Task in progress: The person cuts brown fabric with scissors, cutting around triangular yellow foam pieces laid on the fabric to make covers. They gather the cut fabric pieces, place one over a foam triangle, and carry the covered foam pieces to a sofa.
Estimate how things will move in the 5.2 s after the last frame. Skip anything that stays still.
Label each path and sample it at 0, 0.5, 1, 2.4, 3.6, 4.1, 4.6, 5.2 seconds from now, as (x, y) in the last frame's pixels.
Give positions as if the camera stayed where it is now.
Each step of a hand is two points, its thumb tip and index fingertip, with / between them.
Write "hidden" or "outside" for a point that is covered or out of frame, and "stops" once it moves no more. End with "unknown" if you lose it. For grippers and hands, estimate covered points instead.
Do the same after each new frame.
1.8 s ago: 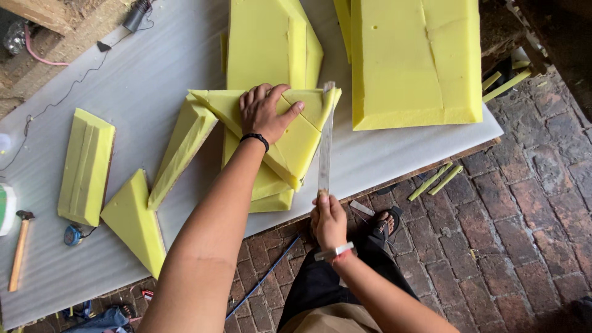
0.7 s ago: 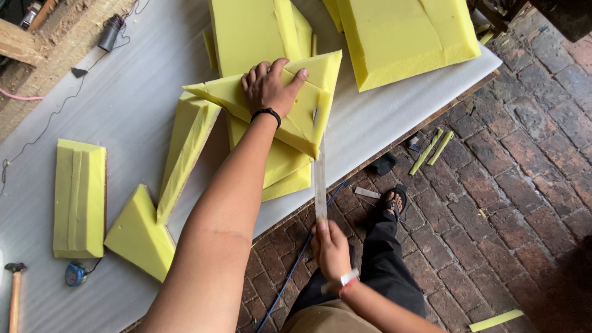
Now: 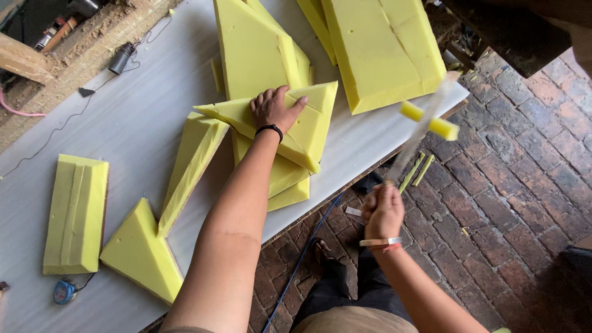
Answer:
long steel blade: (421, 130) (373, 111) (358, 62) (409, 64) hidden hidden hidden hidden
yellow foam triangle with seams: (289, 120) (286, 128) (288, 123) outside outside outside outside outside
smooth yellow foam triangle: (192, 165) (192, 165) (192, 165) (363, 112) outside outside outside outside
thin yellow foam strip: (429, 121) (446, 112) (446, 112) hidden hidden hidden hidden hidden
left hand: (307, 102)/(287, 89) (323, 181)/(320, 157) (256, 207)/(245, 190) (333, 122)/(332, 101) outside outside outside outside
right hand: (384, 188)/(373, 197) (385, 161)/(376, 170) (350, 108)/(375, 89) outside outside outside outside outside

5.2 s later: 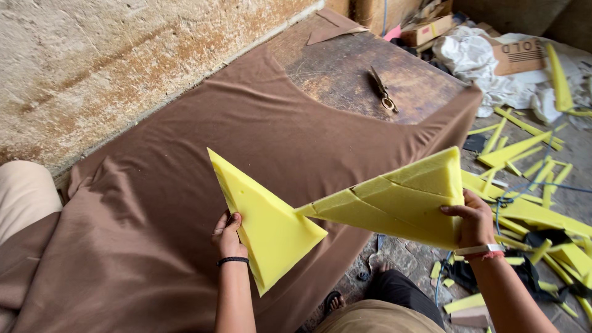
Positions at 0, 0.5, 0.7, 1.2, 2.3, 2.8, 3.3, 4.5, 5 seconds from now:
yellow foam triangle with seams: (407, 199) (339, 97) (304, 96) (284, 106) (250, 65) stops
smooth yellow foam triangle: (264, 227) (272, 188) (269, 195) (256, 181) stops
large tailor's scissors: (383, 92) (383, 92) (383, 92) (383, 92) (392, 112) (390, 107) (343, 104) (338, 90) (301, 88)
left hand: (237, 212)/(233, 206) (244, 189)/(237, 191) (240, 201)/(232, 204) (321, 156)/(290, 152) (282, 102)/(255, 101) (279, 100)/(252, 104) (290, 118)/(273, 112) (283, 120)/(274, 111) (283, 120)/(275, 111)
right hand: (445, 207)/(444, 191) (350, 94)/(345, 90) (306, 93)/(297, 90) (319, 150)/(321, 143) (396, 136)/(404, 127) (390, 125)/(402, 132) (361, 110)/(367, 106) (354, 87)/(351, 85) (314, 73)/(305, 74)

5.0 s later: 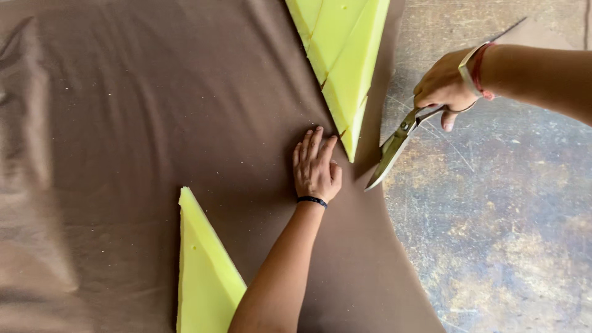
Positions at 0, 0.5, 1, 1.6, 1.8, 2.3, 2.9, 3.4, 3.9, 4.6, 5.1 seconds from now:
large tailor's scissors: (405, 131) (394, 137) (402, 158) (380, 215) (382, 214) (354, 185) (329, 147) (319, 121) (301, 77) (278, 20) outside
left hand: (330, 163)/(331, 136) (330, 163)/(332, 136) (328, 160)/(330, 134) (313, 155)/(308, 129) (287, 153)/(272, 129) (293, 152)/(275, 128) (295, 153)/(275, 128) (297, 152)/(277, 127) (297, 151)/(276, 126) stops
right hand: (449, 133)/(437, 107) (433, 132)/(429, 108) (438, 168)/(443, 148) (382, 249)/(408, 249) (381, 245)/(408, 247) (351, 222)/(375, 229) (320, 177)/(338, 193) (307, 148)/(327, 161) (289, 106)/(312, 121) (265, 41)/(290, 57) (257, 23)/(284, 47)

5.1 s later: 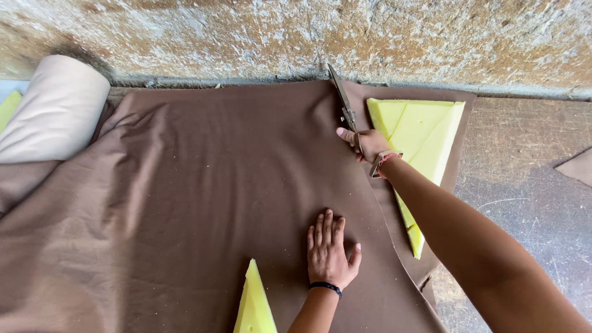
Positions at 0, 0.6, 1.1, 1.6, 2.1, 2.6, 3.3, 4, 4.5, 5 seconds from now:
yellow foam triangle with seams: (418, 146) (418, 146) (418, 146) (418, 146) (415, 152) (475, 187) (432, 311) (435, 331) outside outside
large tailor's scissors: (348, 113) (503, 236) (548, 289) stops
triangular brown fabric piece: (393, 205) (393, 205) (393, 205) (393, 205) (393, 205) (427, 193) (550, 287) outside outside outside
left hand: (355, 245)/(339, 218) (357, 249)/(341, 222) (356, 249)/(342, 223) (356, 249)/(342, 224) (356, 251)/(340, 224) (426, 269)/(417, 248) (439, 241)/(447, 231) outside outside/(429, 328) outside/(426, 326)
right hand: (338, 132)/(356, 151) (478, 259)/(488, 278) outside outside (406, 234)/(437, 226) (467, 277)/(480, 277) outside outside outside outside

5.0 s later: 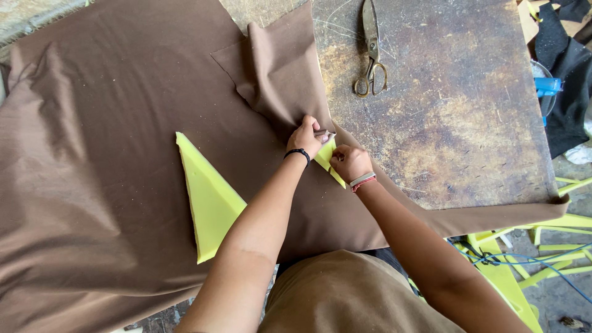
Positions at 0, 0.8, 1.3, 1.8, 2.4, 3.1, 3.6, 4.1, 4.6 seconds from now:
yellow foam triangle with seams: (324, 151) (327, 153) (329, 155) (329, 158) (326, 165) (315, 123) (315, 123) hidden hidden
triangular brown fabric piece: (280, 74) (282, 76) (283, 72) (283, 73) (286, 74) (277, 70) (288, 85) (300, 100) (300, 106)
small yellow foam wedge: (337, 176) (336, 179) (336, 174) (436, 104) (446, 87) stops
tiny yellow foam scrap: hidden hidden hidden hidden hidden hidden hidden (388, 162) (402, 143)
left hand: (328, 133)/(315, 125) (327, 134)/(316, 124) (327, 132)/(318, 126) (331, 136)/(319, 127) (327, 152)/(318, 129) (262, 98)/(263, 100) (338, 142)/(336, 138) (360, 182)/(364, 176) (335, 210)/(337, 203)
right hand: (332, 157)/(334, 149) (332, 162)/(334, 160) (336, 181)/(335, 173) (468, 145)/(475, 139) (332, 152)/(334, 146) (388, 147)/(385, 145) (390, 145)/(386, 144) (384, 160)/(384, 157) (330, 175)/(348, 154)

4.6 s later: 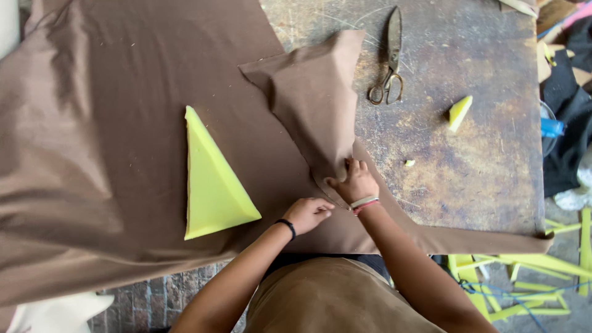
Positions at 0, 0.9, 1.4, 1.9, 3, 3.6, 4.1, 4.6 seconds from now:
triangular brown fabric piece: (314, 106) (331, 78) (326, 69) (120, 180) outside outside outside hidden
left hand: (329, 214)/(333, 208) (288, 253)/(290, 244) (255, 233)/(256, 226) (174, 282)/(175, 273) outside outside outside (169, 323)/(174, 312)
right hand: (331, 180)/(352, 162) (339, 155)/(366, 140) (337, 148)/(338, 143) (157, 236)/(153, 229) outside outside outside (235, 260)/(239, 253)

